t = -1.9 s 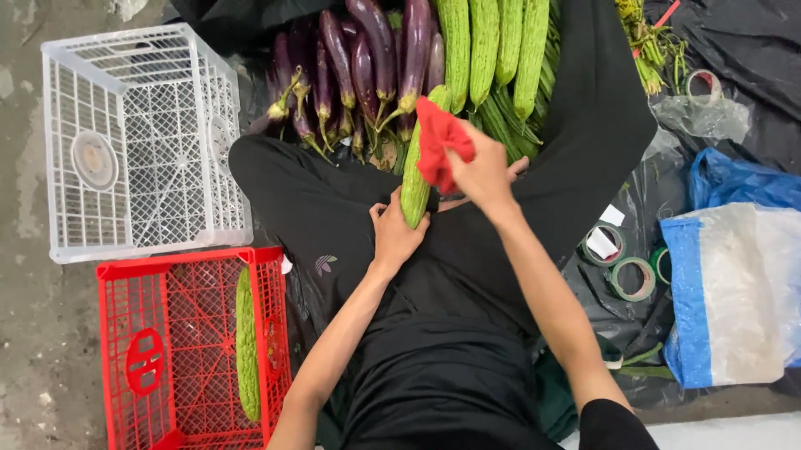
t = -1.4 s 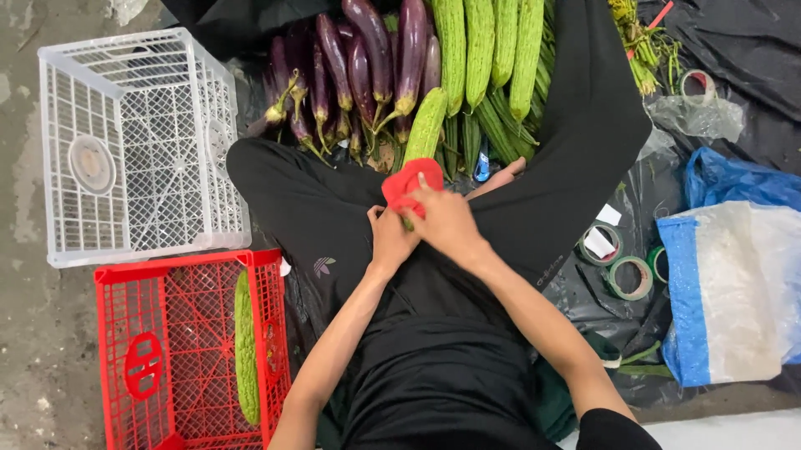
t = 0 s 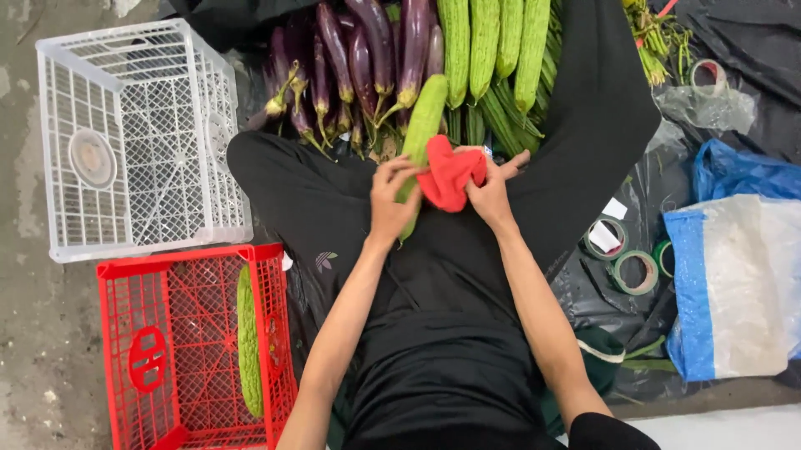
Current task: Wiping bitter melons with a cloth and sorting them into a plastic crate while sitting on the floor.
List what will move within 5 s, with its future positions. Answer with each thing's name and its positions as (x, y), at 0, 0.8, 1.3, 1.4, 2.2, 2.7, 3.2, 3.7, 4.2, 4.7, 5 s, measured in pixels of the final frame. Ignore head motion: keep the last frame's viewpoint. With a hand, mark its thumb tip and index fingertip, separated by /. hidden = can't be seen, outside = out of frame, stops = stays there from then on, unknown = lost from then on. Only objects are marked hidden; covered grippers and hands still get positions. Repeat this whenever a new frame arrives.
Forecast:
red cloth: (449, 174) (450, 191) (437, 164) (442, 168) (440, 174) (459, 172) (431, 166) (452, 175) (448, 182) (440, 174) (440, 172)
left hand: (422, 185)/(423, 172) (430, 201)/(450, 185) (415, 132)/(428, 110) (426, 126)/(418, 93) (435, 123)/(418, 110) (461, 202)/(456, 168) (411, 153)/(418, 159) (451, 173)/(429, 133) (429, 167)/(444, 148) (438, 167)/(434, 152) (420, 157)/(426, 148)
right hand: (457, 169)/(454, 156) (455, 174)/(456, 168) (435, 196)/(452, 191) (443, 185)/(449, 183) (437, 203)/(446, 200) (465, 184)/(479, 153) (444, 185)/(499, 129) (453, 171)/(494, 143) (441, 178)/(442, 166) (439, 181)/(448, 142) (458, 165)/(461, 152)

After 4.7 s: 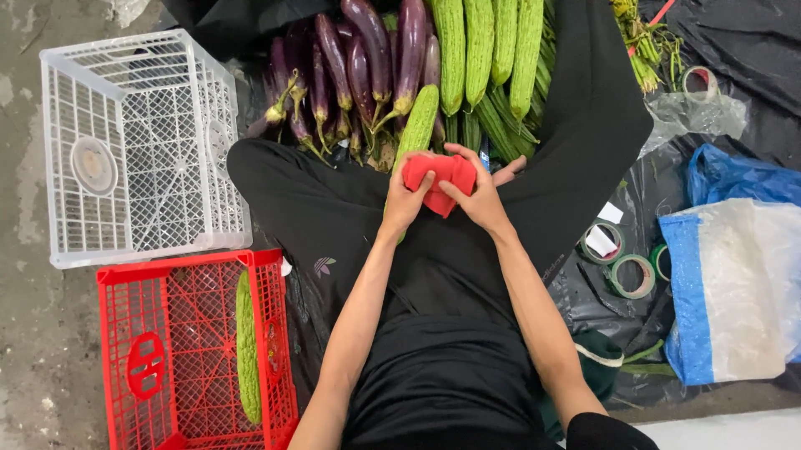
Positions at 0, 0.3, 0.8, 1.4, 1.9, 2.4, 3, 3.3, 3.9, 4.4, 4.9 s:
red cloth: (439, 179) (439, 176) (447, 173) (452, 173) (446, 168) (456, 163) (443, 163) (404, 181) (400, 203) (406, 190) (413, 140)
left hand: (437, 171)/(433, 156) (419, 161)/(425, 153) (432, 169)/(427, 155) (440, 178)/(432, 159) (425, 166)/(418, 149) (447, 186)/(429, 169) (427, 222)/(390, 176) (418, 236)/(388, 186) (421, 234)/(390, 177) (424, 238)/(401, 182) (427, 243)/(394, 178)
right hand: (438, 185)/(447, 147) (457, 169)/(460, 156) (474, 157)/(489, 160) (486, 157)/(492, 148) (497, 149)/(481, 143) (468, 163)/(483, 139) (437, 177)/(450, 155) (415, 189)/(400, 178) (415, 202)/(400, 198) (399, 210)/(404, 190) (414, 144)/(410, 134)

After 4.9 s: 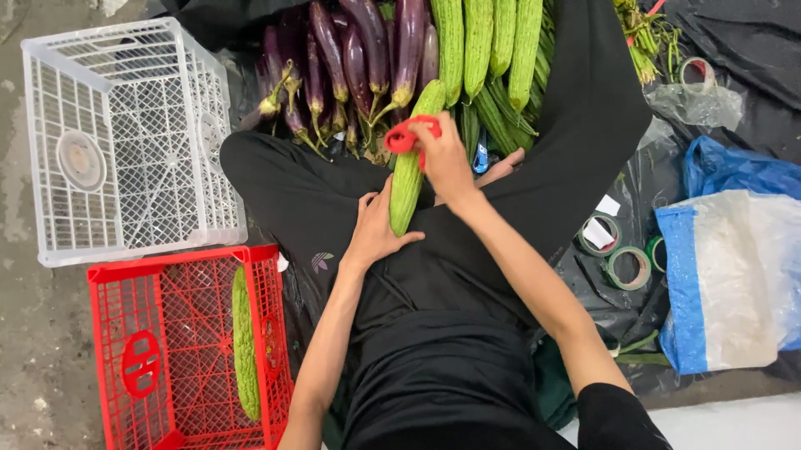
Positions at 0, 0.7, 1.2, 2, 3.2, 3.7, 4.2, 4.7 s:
red cloth: (412, 135) (438, 127) (403, 218) (411, 220) (425, 140) (397, 205) (417, 162) (429, 145)
left hand: (425, 239)/(392, 173) (426, 244)/(403, 179) (419, 239)/(405, 186) (427, 241)/(407, 194) (414, 225)/(398, 181) (407, 226)/(398, 198) (411, 224)/(399, 183) (412, 223)/(402, 179)
right hand: (413, 138)/(409, 128) (445, 130)/(457, 88) (410, 224)/(402, 208) (424, 218)/(406, 210) (427, 153)/(420, 127) (404, 222)/(390, 202) (428, 171)/(410, 158) (440, 147)/(434, 134)

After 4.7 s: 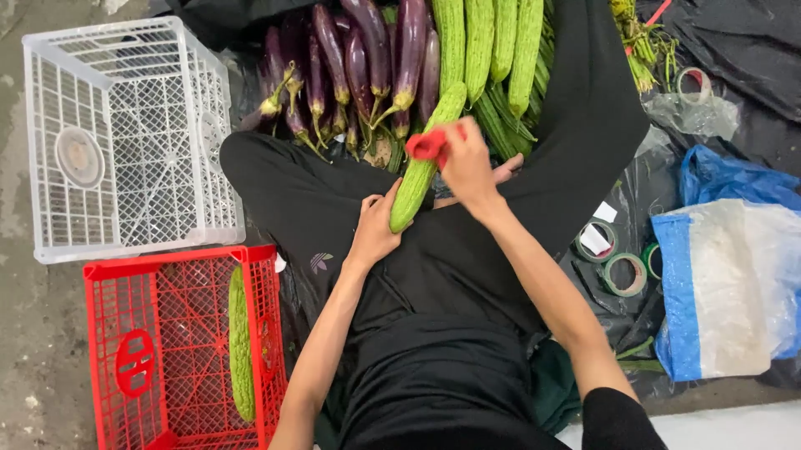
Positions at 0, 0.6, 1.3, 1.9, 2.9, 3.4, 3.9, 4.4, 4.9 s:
red cloth: (428, 146) (414, 198) (432, 152) (415, 199) (407, 202) (416, 171) (420, 148) (421, 155) (420, 174)
left hand: (411, 223)/(401, 180) (423, 227)/(408, 205) (426, 227)/(405, 205) (425, 227)/(405, 208) (411, 228)/(402, 213) (424, 222)/(402, 206) stops
right hand: (439, 149)/(433, 135) (429, 197)/(413, 192) (431, 156)/(429, 159) (397, 220)/(410, 197) (392, 213)/(399, 202) (401, 170)/(411, 168) (403, 145)/(421, 140) (407, 153)/(421, 146) (410, 168)/(419, 168)

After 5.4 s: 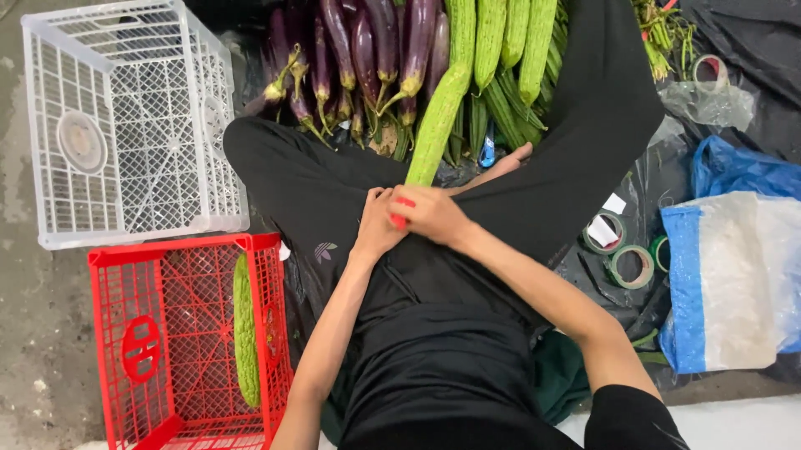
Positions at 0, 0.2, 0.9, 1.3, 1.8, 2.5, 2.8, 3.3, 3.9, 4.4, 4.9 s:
light green bitter melon: (431, 140) (431, 140) (429, 139) (432, 141) (439, 137) (433, 143) (437, 144) (433, 148) (436, 153) (434, 173) (431, 180)
red cloth: (400, 211) (434, 148) (430, 180) (438, 178) (437, 173) (414, 198) (420, 189) (424, 198) (409, 222) (430, 199) (405, 231)
left hand: (422, 219)/(407, 203) (430, 217)/(407, 194) (430, 216)/(408, 199) (432, 223)/(412, 197) (419, 208)/(406, 175) (410, 214)/(402, 175) (416, 216)/(402, 178) (411, 207)/(391, 177) (414, 227)/(407, 173) (416, 213)/(403, 189) (406, 233)/(412, 175)
right hand: (387, 226)/(388, 205) (421, 146)/(430, 139) (418, 186)/(427, 177) (419, 185)/(429, 173) (426, 171)/(440, 153) (399, 188)/(402, 185) (412, 178)/(412, 172) (408, 197)/(416, 184) (400, 224)/(392, 215) (412, 193)/(421, 184) (393, 233)/(391, 225)

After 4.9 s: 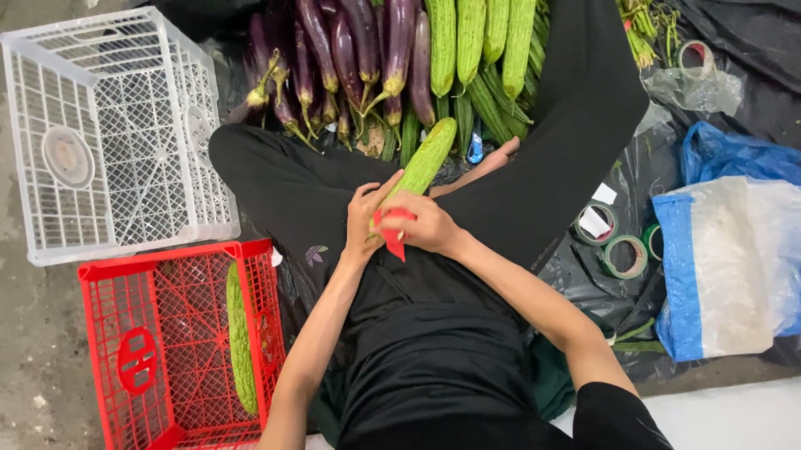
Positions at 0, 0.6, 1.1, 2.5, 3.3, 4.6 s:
light green bitter melon: (417, 176) (421, 167) (420, 174) (411, 131) (415, 134) (422, 136)
red cloth: (393, 229) (408, 197) (413, 185) (395, 193) (404, 218) (414, 175)
left hand: (395, 230)/(398, 172) (405, 225)/(404, 173) (366, 198)/(383, 195) (366, 132)/(402, 126) (400, 141)/(417, 144) (402, 152)/(411, 154)
right hand: (381, 231)/(379, 223) (397, 194)/(396, 184) (399, 185)/(404, 174) (394, 184)/(390, 171) (386, 229)/(382, 217) (388, 200)/(393, 200)

